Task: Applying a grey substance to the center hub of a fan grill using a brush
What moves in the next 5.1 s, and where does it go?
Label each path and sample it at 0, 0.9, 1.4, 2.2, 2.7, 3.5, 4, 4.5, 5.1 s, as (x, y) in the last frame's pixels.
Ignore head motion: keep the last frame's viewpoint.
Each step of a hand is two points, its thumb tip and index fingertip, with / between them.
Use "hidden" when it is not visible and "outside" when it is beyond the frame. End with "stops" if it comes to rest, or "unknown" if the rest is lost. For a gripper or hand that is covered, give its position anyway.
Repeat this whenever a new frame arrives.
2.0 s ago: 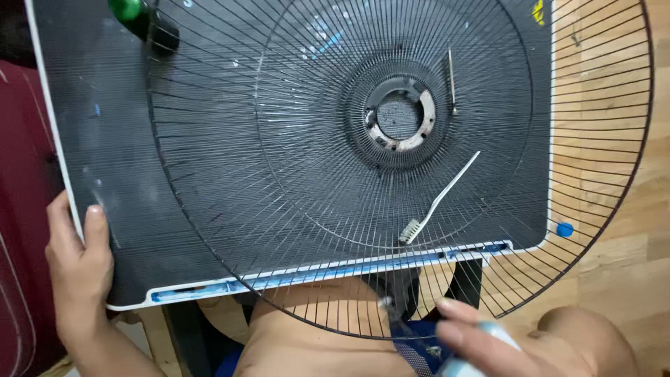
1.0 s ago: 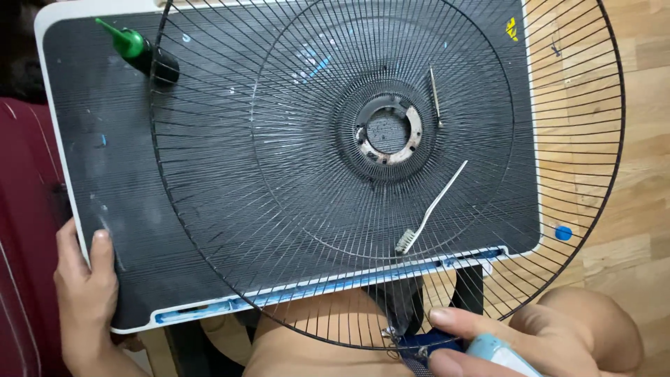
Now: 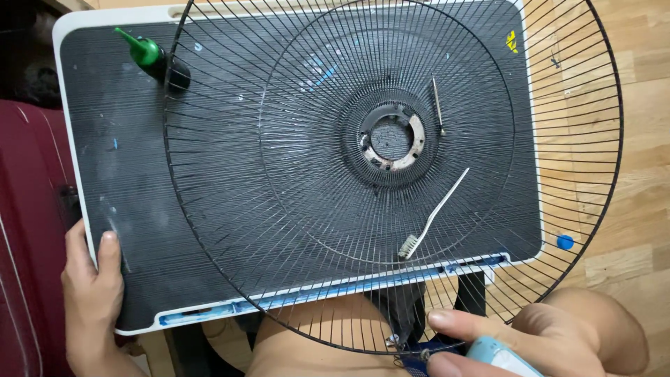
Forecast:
white toothbrush: (433, 215) (433, 215) (433, 215) (433, 215) (433, 215) (433, 215) (417, 199) (416, 110) (384, 139)
white and light-blue square device: (500, 358) (504, 358) (502, 360) hidden hidden (529, 207) stops
left hand: (108, 237)/(98, 222) (108, 237)/(96, 221) (106, 237)/(96, 220) (24, 106)/(4, 88) (173, 37)/(169, 32) (112, 22)/(78, 26) unknown
right hand: (446, 343)/(446, 359) (448, 352)/(452, 367) (451, 347)/(451, 364) (525, 230)/(531, 208) (524, 289)/(526, 284) (501, 242)/(455, 220) (460, 198)/(437, 205) (410, 74)/(453, 96) (371, 110)/(405, 117)

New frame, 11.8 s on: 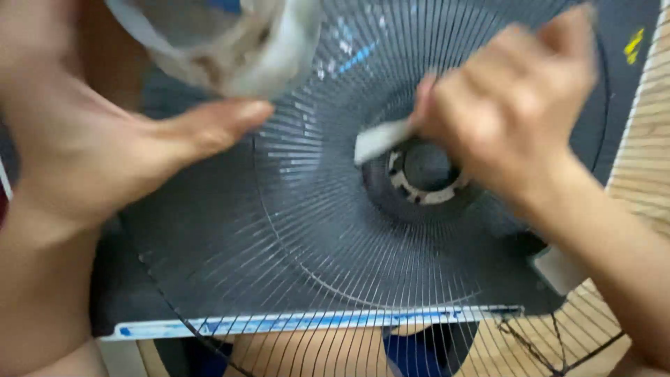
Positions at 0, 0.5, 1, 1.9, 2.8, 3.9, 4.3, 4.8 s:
white toothbrush: (419, 124) (453, 104) (442, 118) (490, 50) stops
small glass jar: hidden hidden (233, 55) (202, 37) (352, 171) (355, 202) (346, 189) (330, 169)
blue paintbrush: hidden hidden hidden (137, 34) (222, 199) (449, 251) (574, 198) (508, 112)
right hand: (425, 65)/(472, 110) (459, 37)/(508, 84) (443, 56)/(494, 96) (551, 127)/(591, 73) outside (414, 260)/(407, 241) (560, 193)/(512, 188) (503, 89)/(498, 111)

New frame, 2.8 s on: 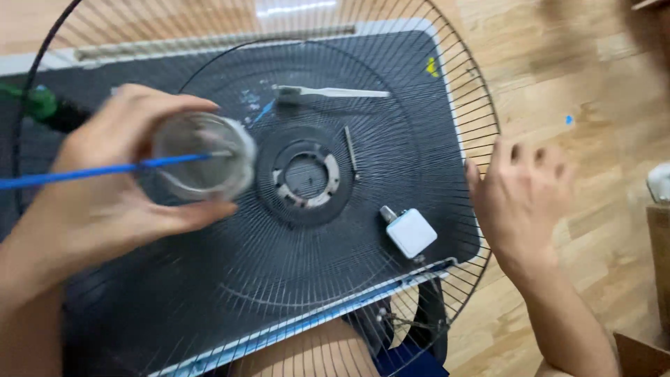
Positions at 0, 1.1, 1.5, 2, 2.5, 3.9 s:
small glass jar: (201, 155) (234, 198) (226, 190) (214, 179) stops
blue paintbrush: (99, 171) (288, 208) (339, 154) (343, 130) (337, 136) (379, 146)
left hand: (227, 210)/(210, 107) (230, 227)/(231, 164) (234, 224)/(224, 159) (229, 209)/(209, 151) (230, 202)/(208, 150) (232, 200)/(211, 148)
right hand: (466, 156)/(498, 144) (265, 218)/(258, 206) (326, 150)/(317, 159) (335, 115)/(339, 131) (332, 118)/(337, 124) (393, 142)/(393, 145)

